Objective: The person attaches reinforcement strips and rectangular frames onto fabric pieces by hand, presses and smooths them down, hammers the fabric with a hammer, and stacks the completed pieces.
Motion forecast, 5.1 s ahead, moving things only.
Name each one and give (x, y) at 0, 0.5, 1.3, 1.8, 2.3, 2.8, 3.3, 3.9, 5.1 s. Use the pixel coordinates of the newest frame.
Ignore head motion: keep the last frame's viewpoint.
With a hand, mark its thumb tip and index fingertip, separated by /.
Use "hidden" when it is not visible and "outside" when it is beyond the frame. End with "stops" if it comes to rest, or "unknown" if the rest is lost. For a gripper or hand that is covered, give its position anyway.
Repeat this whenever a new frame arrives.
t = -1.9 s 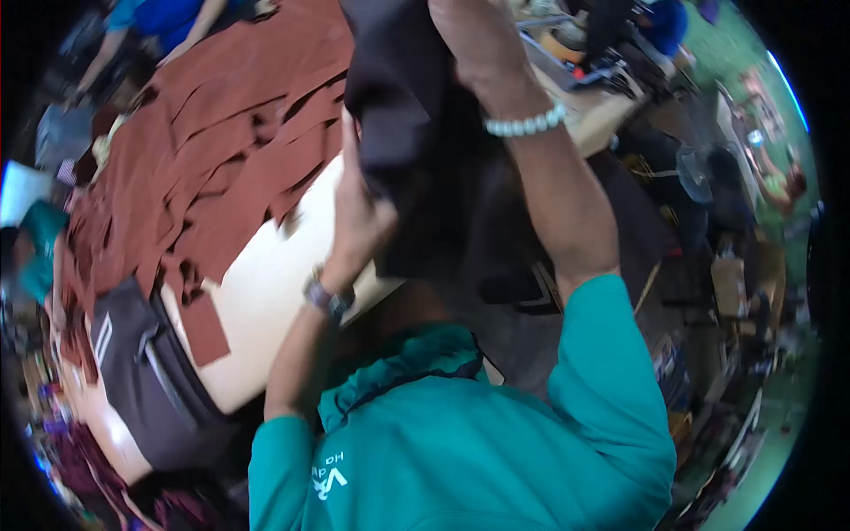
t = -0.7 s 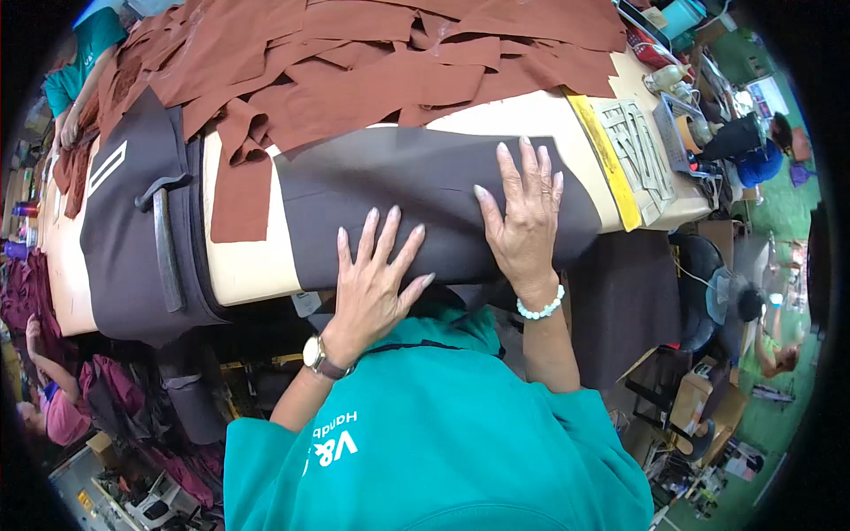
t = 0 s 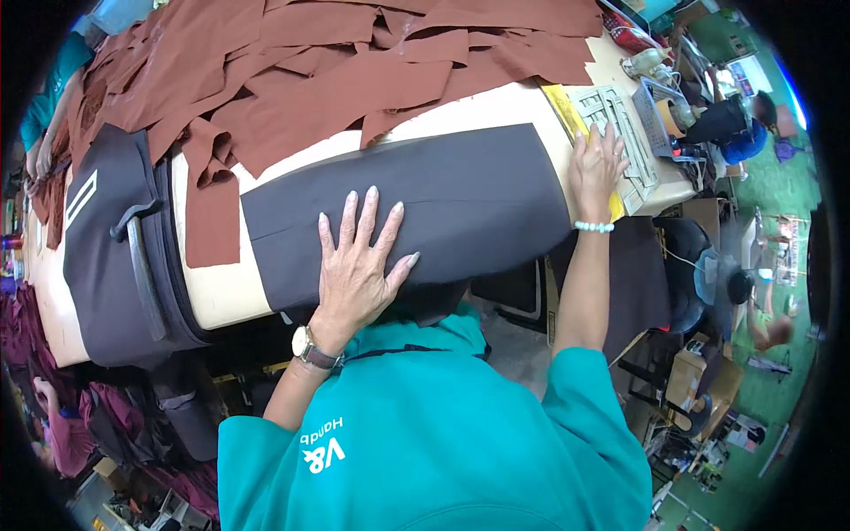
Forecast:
dark grey fabric panel: (412, 212) (409, 229) stops
yellow template strip: (574, 126) (568, 140) (502, 81) (390, 211) (403, 203) (391, 179) (389, 178) hidden (391, 178)
left hand: (410, 259)/(400, 208) (410, 273)/(398, 221) (395, 270)/(390, 232) (336, 270)/(292, 231) (341, 265)/(301, 224) (330, 255)/(306, 219) (330, 254)/(299, 216) unknown
right hand: (577, 134)/(593, 126) (560, 160)/(571, 146) (605, 132)/(596, 112) (506, 191)/(530, 166) (517, 196)/(530, 179) (487, 186)/(494, 158) (485, 186)/(492, 158) unknown

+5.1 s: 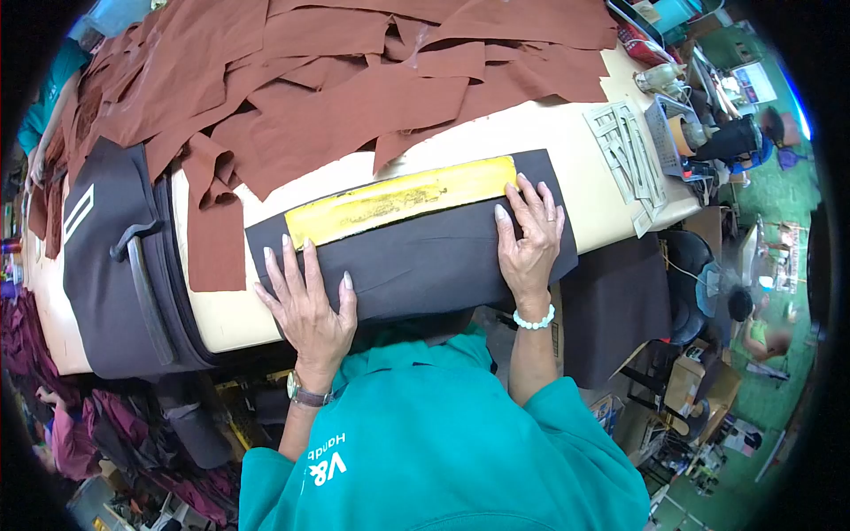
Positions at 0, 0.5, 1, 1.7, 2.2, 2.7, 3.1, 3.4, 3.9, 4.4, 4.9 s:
white rectangular frame: hidden hidden hidden hidden (655, 155) (458, 208) (411, 241) (411, 239) (410, 238) (415, 237) (408, 237)
right hand: (499, 211)/(507, 187) (500, 211)/(508, 186) (498, 210)/(506, 185) (633, 178)/(636, 170) (657, 193)/(660, 185) (535, 204)/(548, 165) (478, 217)/(494, 179) (478, 216)/(495, 180) (487, 221)/(505, 188) (484, 217)/(505, 186) (461, 233)/(472, 208)

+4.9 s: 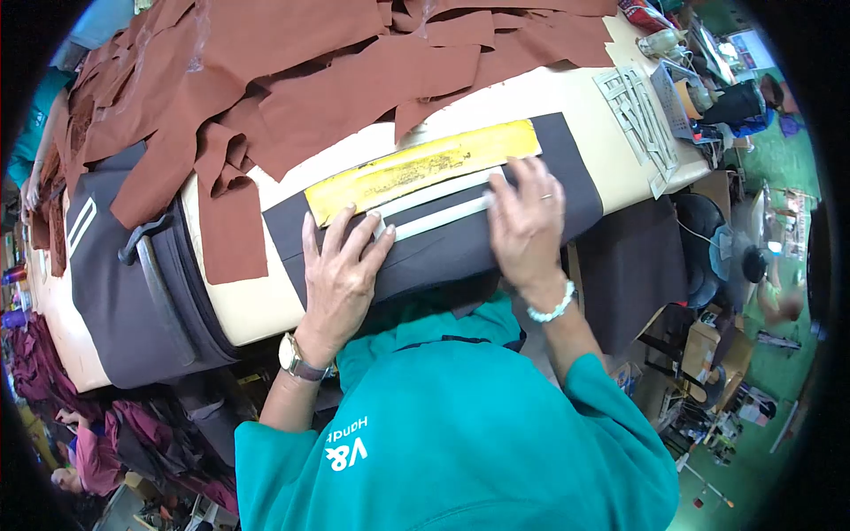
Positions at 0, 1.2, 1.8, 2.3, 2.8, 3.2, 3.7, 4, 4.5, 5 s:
dark grey fabric panel: (436, 242) (436, 242) (436, 242) (436, 242) (358, 303) (147, 384) (118, 369) (101, 298) (114, 305) (112, 311)
yellow template strip: (422, 166) (422, 166) (422, 158) (592, 128) (600, 138) stops
white rectangular frame: (436, 204) (437, 208) (437, 208) (437, 208) (331, 259) (92, 360) (72, 318) (74, 240) (87, 222) (87, 219)
left hand: (366, 254)/(389, 232) (355, 279)/(378, 239) (342, 267)/(319, 233) (333, 265)/(284, 246) (205, 355)/(187, 329) (89, 431)/(74, 418) (77, 357)/(61, 359) (67, 292)/(51, 278) (92, 223)/(83, 218) (94, 220)/(88, 214)
right hand: (490, 197)/(498, 172) (481, 240)/(479, 196) (426, 193)/(417, 153) (594, 146)/(606, 132) (559, 142)/(568, 140) (152, 250)/(135, 244) (102, 283)/(93, 263) (124, 165)/(120, 156) (107, 275)/(100, 201) (138, 360)/(97, 309)

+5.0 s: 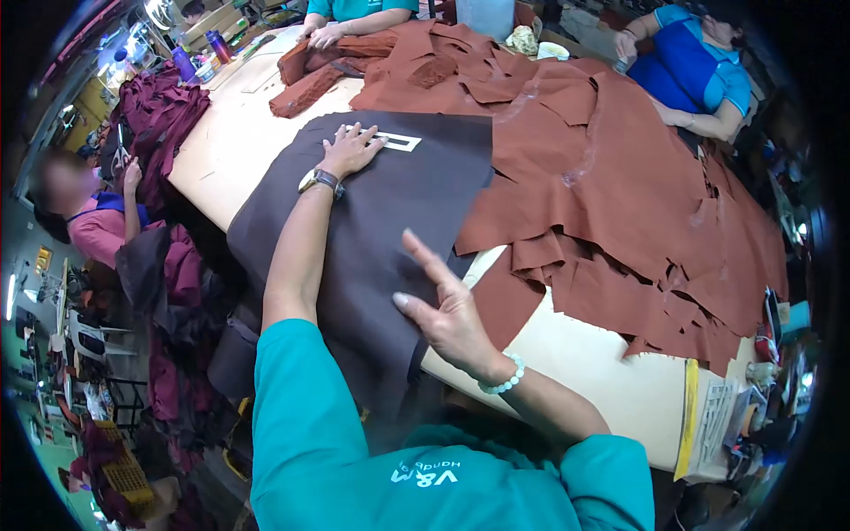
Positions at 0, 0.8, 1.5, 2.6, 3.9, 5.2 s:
dark grey fabric panel: (639, 515) (639, 515) (639, 515) (639, 515) (634, 521) (719, 371)
hammer: (415, 279) (422, 281) (379, 261) (418, 257) stops
right hand: (395, 307)/(407, 233) (422, 279)/(418, 270) (373, 260)/(367, 251) outside outside unknown

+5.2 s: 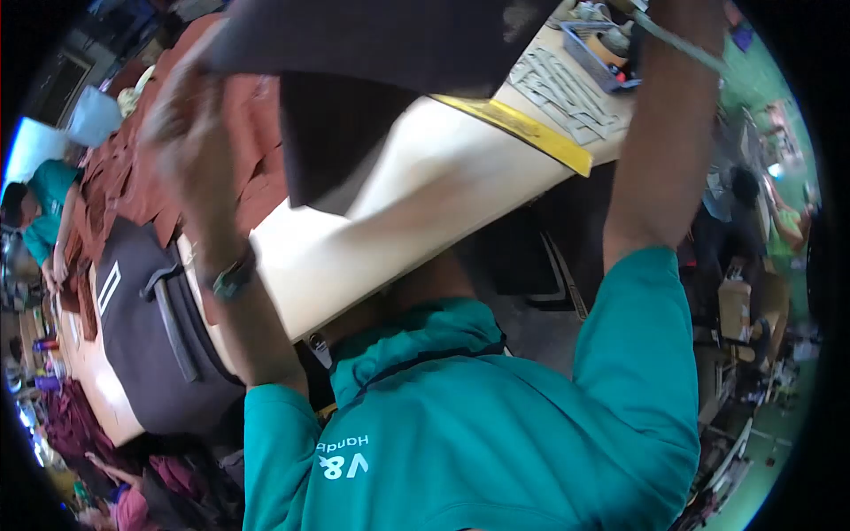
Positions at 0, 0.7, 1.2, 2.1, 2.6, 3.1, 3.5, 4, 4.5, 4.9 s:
dark grey fabric panel: (379, 66) (380, 230) (371, 243) (393, 245) (376, 244) stops
yellow template strip: (521, 127) (521, 127) (521, 127) (521, 127) (523, 120) (395, 268) (372, 236) (342, 213) stops
left hand: (211, 81)/(211, 36) (380, 258)/(357, 208) (393, 338)/(367, 298) (407, 269)/(388, 217) (411, 275)/(389, 228) (403, 295)/(400, 277) (341, 290)/(298, 262) (305, 270)/(257, 247) (374, 278)/(362, 252) (340, 270)/(297, 233)

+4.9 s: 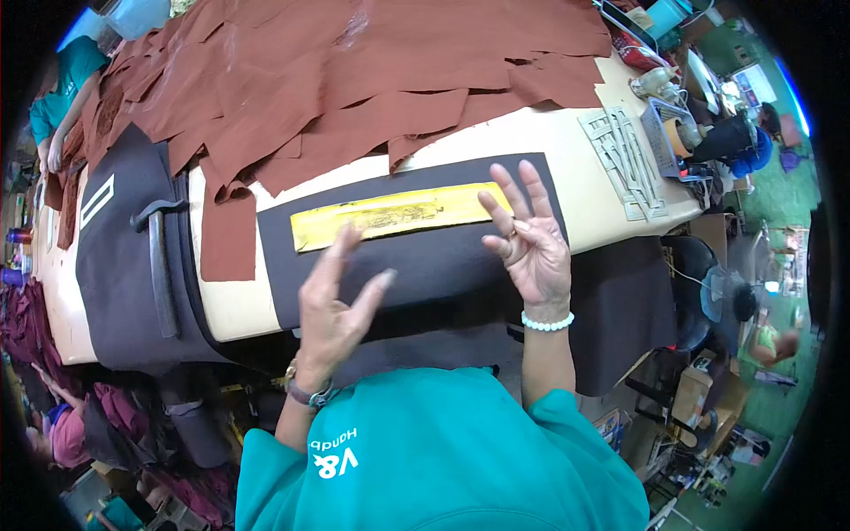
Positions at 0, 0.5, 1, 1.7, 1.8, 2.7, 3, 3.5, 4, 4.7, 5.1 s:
yellow template strip: (402, 212) (402, 213) (399, 212) (402, 193) (402, 193) (396, 194) (403, 191) (408, 191) (407, 190) stops
left hand: (387, 279)/(349, 223) (313, 259)/(287, 229) (320, 263)/(293, 233) (329, 259)/(309, 230) stops
right hand: (530, 219)/(522, 165) (536, 215)/(535, 172) (521, 204)/(534, 172) (500, 202)/(507, 184) stops

